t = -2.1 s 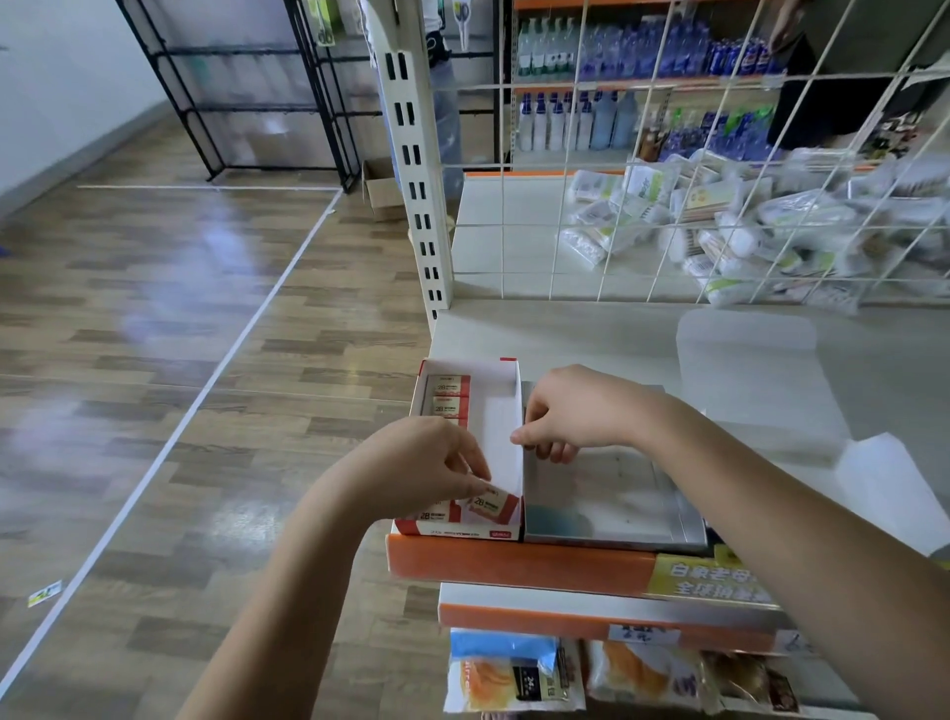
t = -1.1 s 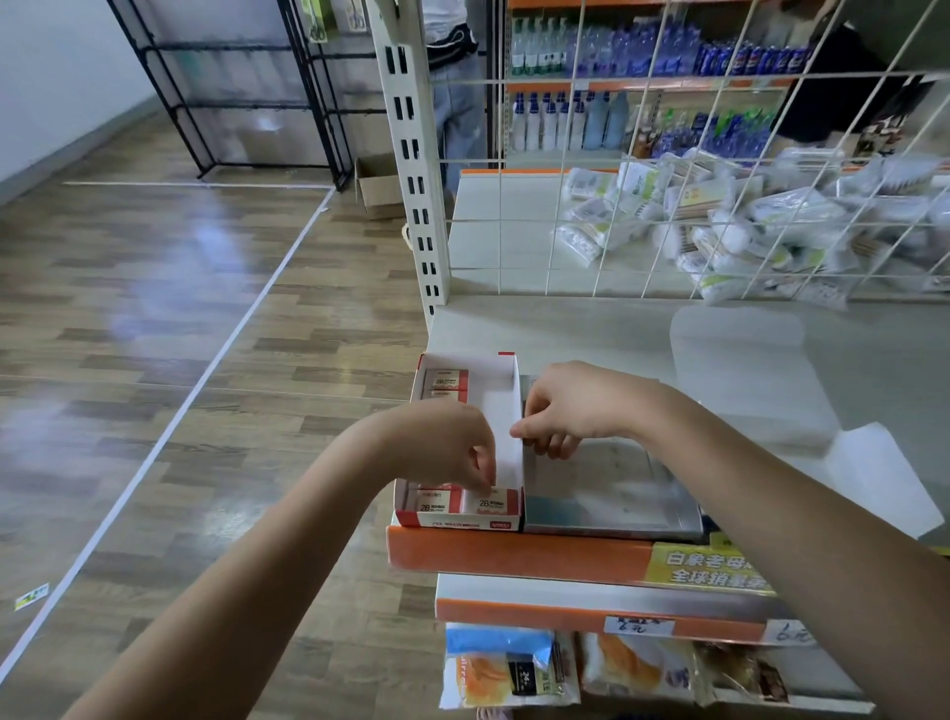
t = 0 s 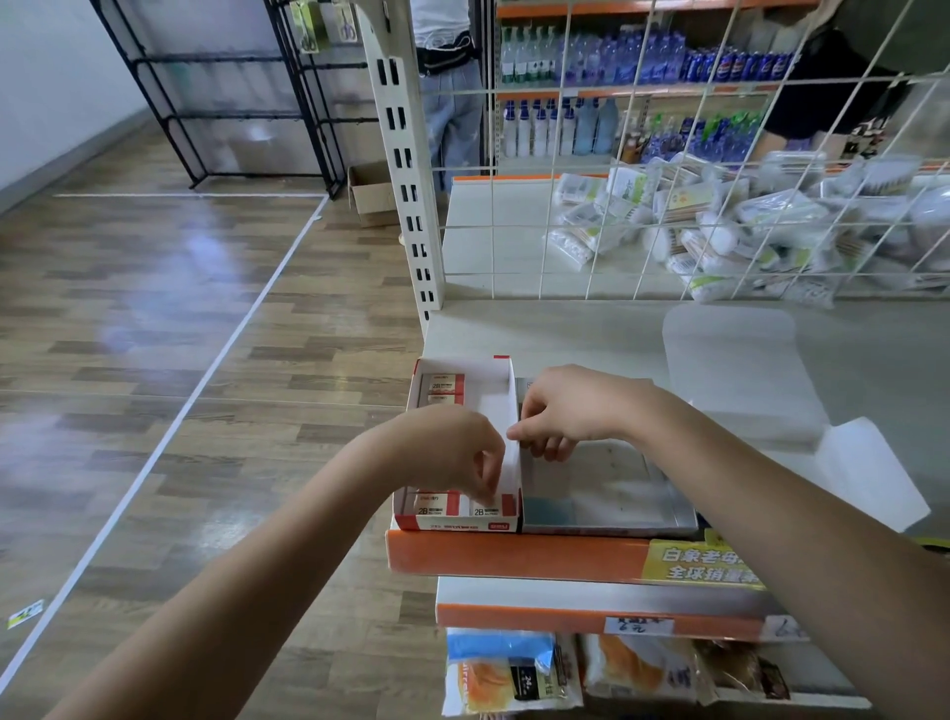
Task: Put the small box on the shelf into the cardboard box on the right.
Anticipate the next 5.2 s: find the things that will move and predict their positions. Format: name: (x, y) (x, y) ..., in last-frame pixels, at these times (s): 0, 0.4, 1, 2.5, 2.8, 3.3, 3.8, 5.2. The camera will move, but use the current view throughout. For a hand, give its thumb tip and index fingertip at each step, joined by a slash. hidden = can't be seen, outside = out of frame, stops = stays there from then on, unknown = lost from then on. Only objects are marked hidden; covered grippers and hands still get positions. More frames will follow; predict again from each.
blue and white small eraser box: hidden hidden hidden outside outside outside (811, 412) (703, 416)
blue and white small eraser box: hidden hidden hidden hidden outside outside (742, 401) (647, 528)
left hand: (499, 494)/(490, 487) (542, 390)/(526, 388) outside outside outside outside (796, 419)/(797, 402) (694, 421)/(695, 404)
right hand: (506, 426)/(523, 443) (536, 395)/(536, 397) outside outside outside outside (900, 429)/(878, 391) (723, 496)/(691, 499)

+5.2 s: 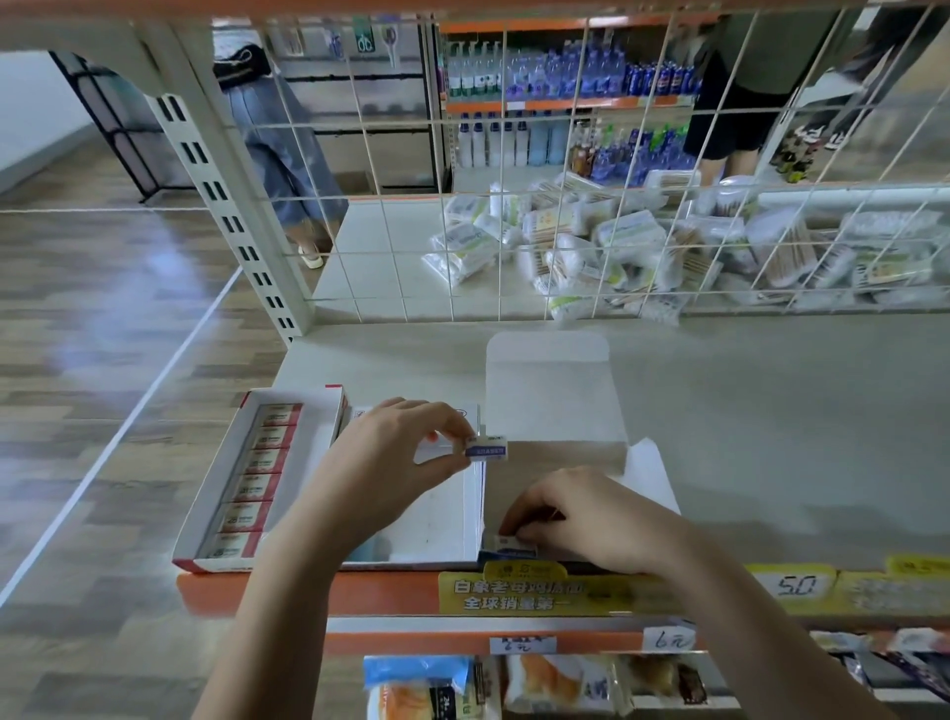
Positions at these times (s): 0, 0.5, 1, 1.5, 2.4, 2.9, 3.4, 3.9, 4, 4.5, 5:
blue and white small eraser box: (485, 447) (499, 453) (516, 452) (564, 474) (584, 538) (578, 552) (575, 552) hidden hidden hidden hidden
left hand: (474, 452)/(480, 435) (488, 457)/(492, 438) (501, 454)/(503, 437) (555, 472)/(554, 449) (580, 523)/(569, 514) (585, 528)/(601, 531) (584, 526)/(600, 527) (941, 428)/(918, 410) outside outside outside
right hand: (517, 525)/(492, 528) (522, 534)/(492, 539) (518, 525)/(495, 526) (641, 441)/(622, 419) (651, 456)/(642, 443) (655, 459)/(648, 450) (653, 452)/(646, 443) (926, 451)/(911, 414) outside outside outside

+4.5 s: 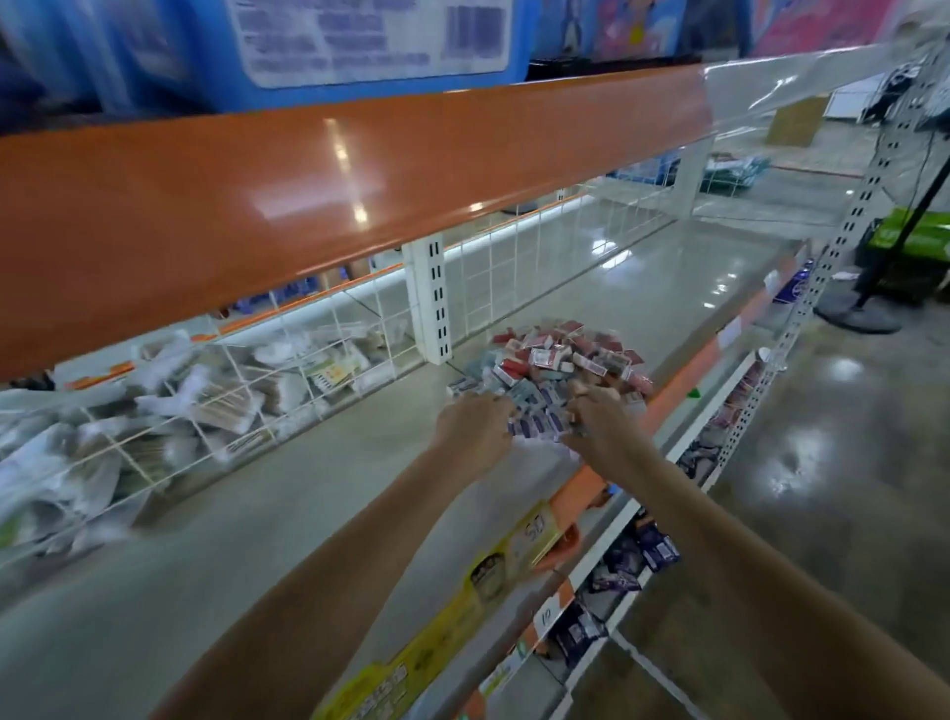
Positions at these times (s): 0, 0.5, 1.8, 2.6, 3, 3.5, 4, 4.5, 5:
blue and white small eraser box: hidden hidden (452, 445) outside outside outside outside outside outside
blue and white small eraser box: hidden hidden (501, 440) outside outside outside outside stops
left hand: (506, 426)/(505, 415) (483, 405)/(490, 405) (445, 448)/(444, 432) outside outside outside outside outside outside
right hand: (561, 433)/(566, 409) (553, 420)/(559, 400) (502, 445)/(496, 420) outside outside outside outside outside outside

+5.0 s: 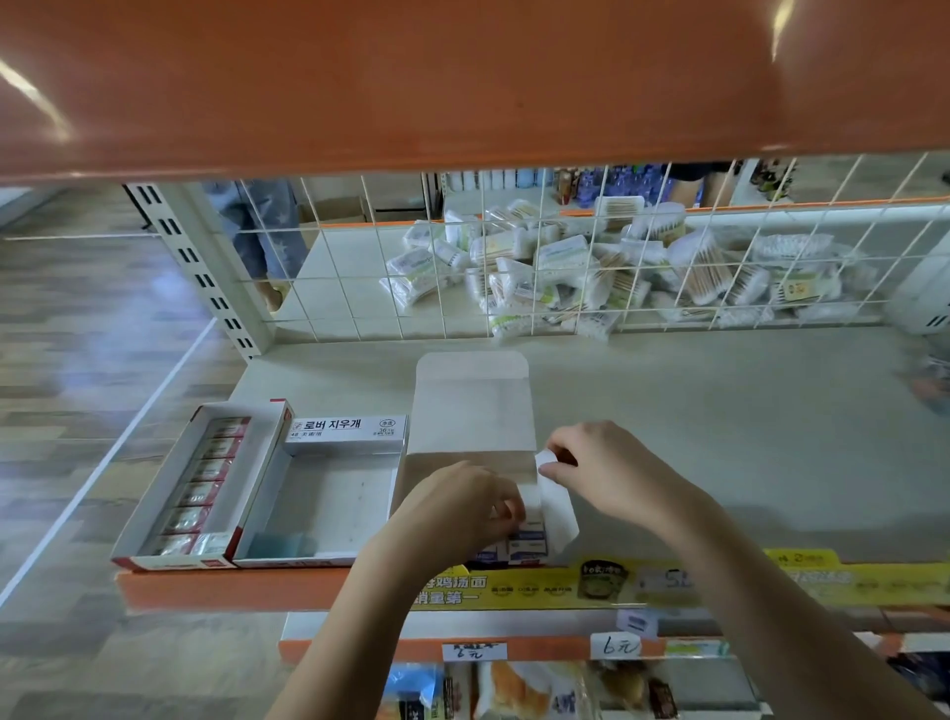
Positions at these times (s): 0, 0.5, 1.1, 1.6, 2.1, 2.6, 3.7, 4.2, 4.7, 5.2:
light blue eraser: hidden hidden outside outside outside (915, 380) (425, 472) (420, 474) (328, 479) (338, 531)
blue and white small eraser box: hidden hidden hidden hidden hidden outside (471, 513) (479, 526) stops
left hand: (523, 509)/(530, 509) (670, 387)/(669, 377) outside outside outside (901, 395)/(898, 369) (426, 483)/(429, 447) (419, 486)/(425, 450) (330, 490)/(337, 454) (335, 526)/(356, 500)
right hand: (540, 457)/(564, 467) (690, 418)/(683, 405) outside outside outside outside (481, 508)/(466, 497) (471, 509)/(465, 510) (415, 458)/(420, 461) (395, 470)/(418, 494)

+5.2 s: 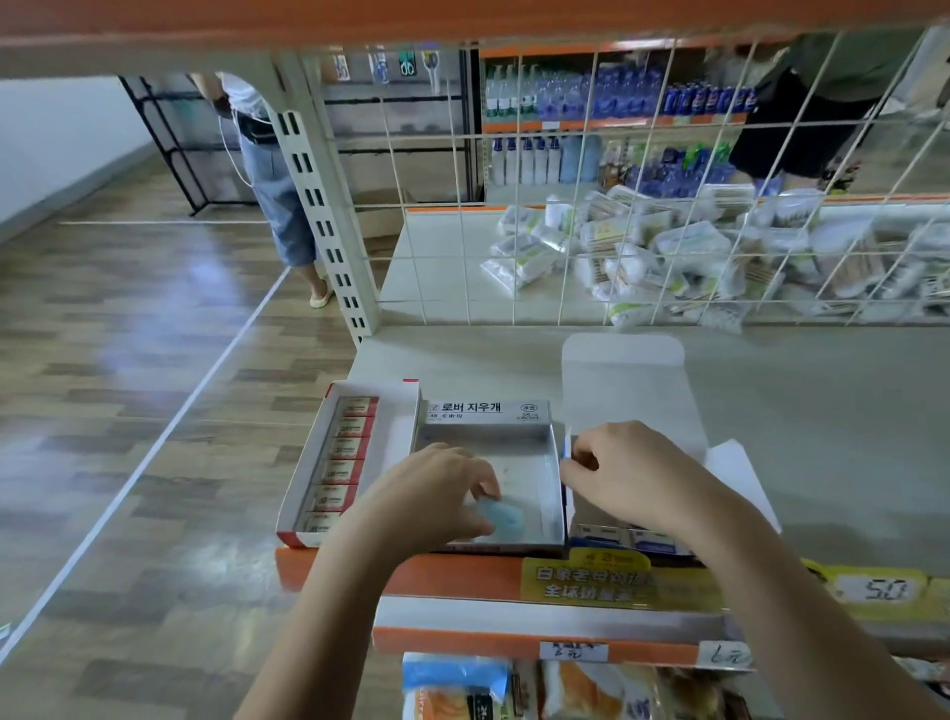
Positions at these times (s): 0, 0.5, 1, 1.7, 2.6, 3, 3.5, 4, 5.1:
light blue eraser: (500, 518) (488, 529) (484, 533) hidden hidden hidden hidden hidden hidden
blue and white small eraser box: hidden hidden hidden hidden hidden hidden outside outside (773, 449)
pink eraser: hidden hidden hidden hidden hidden hidden outside outside (849, 455)
left hand: (495, 512)/(509, 487) (495, 505)/(518, 492) (494, 516)/(511, 519) (858, 387)/(838, 360) outside outside outside outside (753, 460)/(770, 445)
right hand: (564, 457)/(600, 483) (564, 459)/(600, 487) (570, 464)/(606, 482) (860, 419)/(844, 388) outside outside outside outside (837, 479)/(860, 439)

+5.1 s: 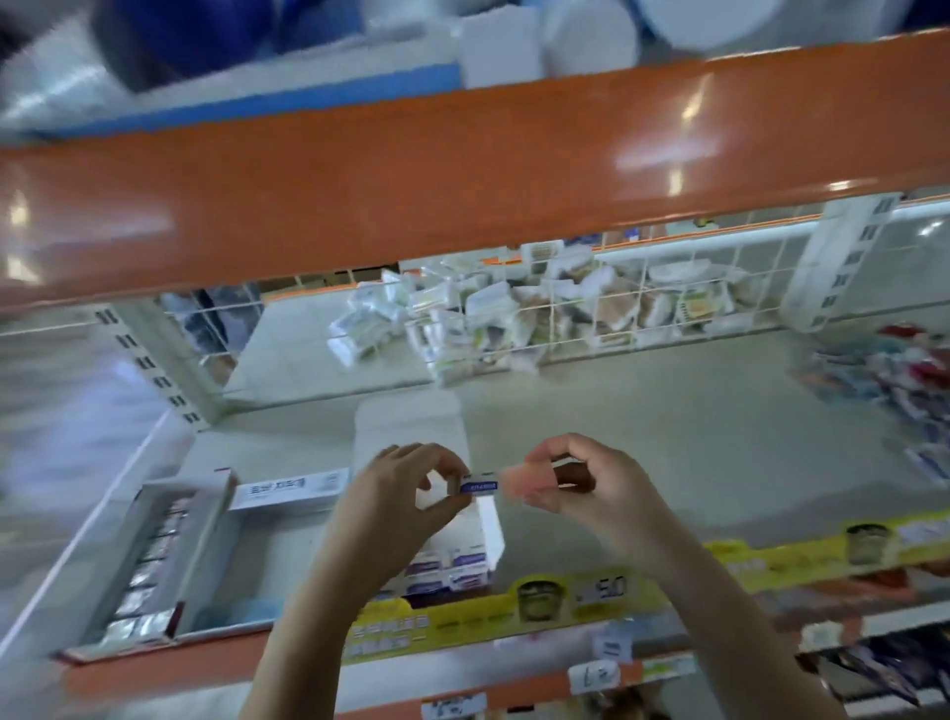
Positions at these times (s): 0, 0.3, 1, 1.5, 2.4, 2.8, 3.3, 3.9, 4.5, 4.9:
blue and white small eraser box: (478, 484) (412, 525) (376, 563) (381, 571) hidden hidden hidden hidden hidden hidden
pink eraser: (527, 480) (470, 497) (420, 508) (424, 517) (263, 562) (311, 583) (312, 590) (324, 592) (314, 598) (320, 601)
left hand: (468, 496)/(470, 482) (409, 522)/(406, 507) (384, 541)/(383, 520) (381, 538)/(391, 538) (251, 614)/(258, 610) (249, 605)/(263, 594) (249, 594)/(271, 579) stops
right hand: (525, 501)/(528, 466) (463, 515)/(467, 483) (412, 525)/(415, 490) (416, 533)/(418, 499) (242, 576)/(250, 538) (305, 613)/(308, 587) (299, 593)/(322, 588) (305, 578)/(315, 568) (286, 599)/(303, 572) (297, 586)/(303, 578)

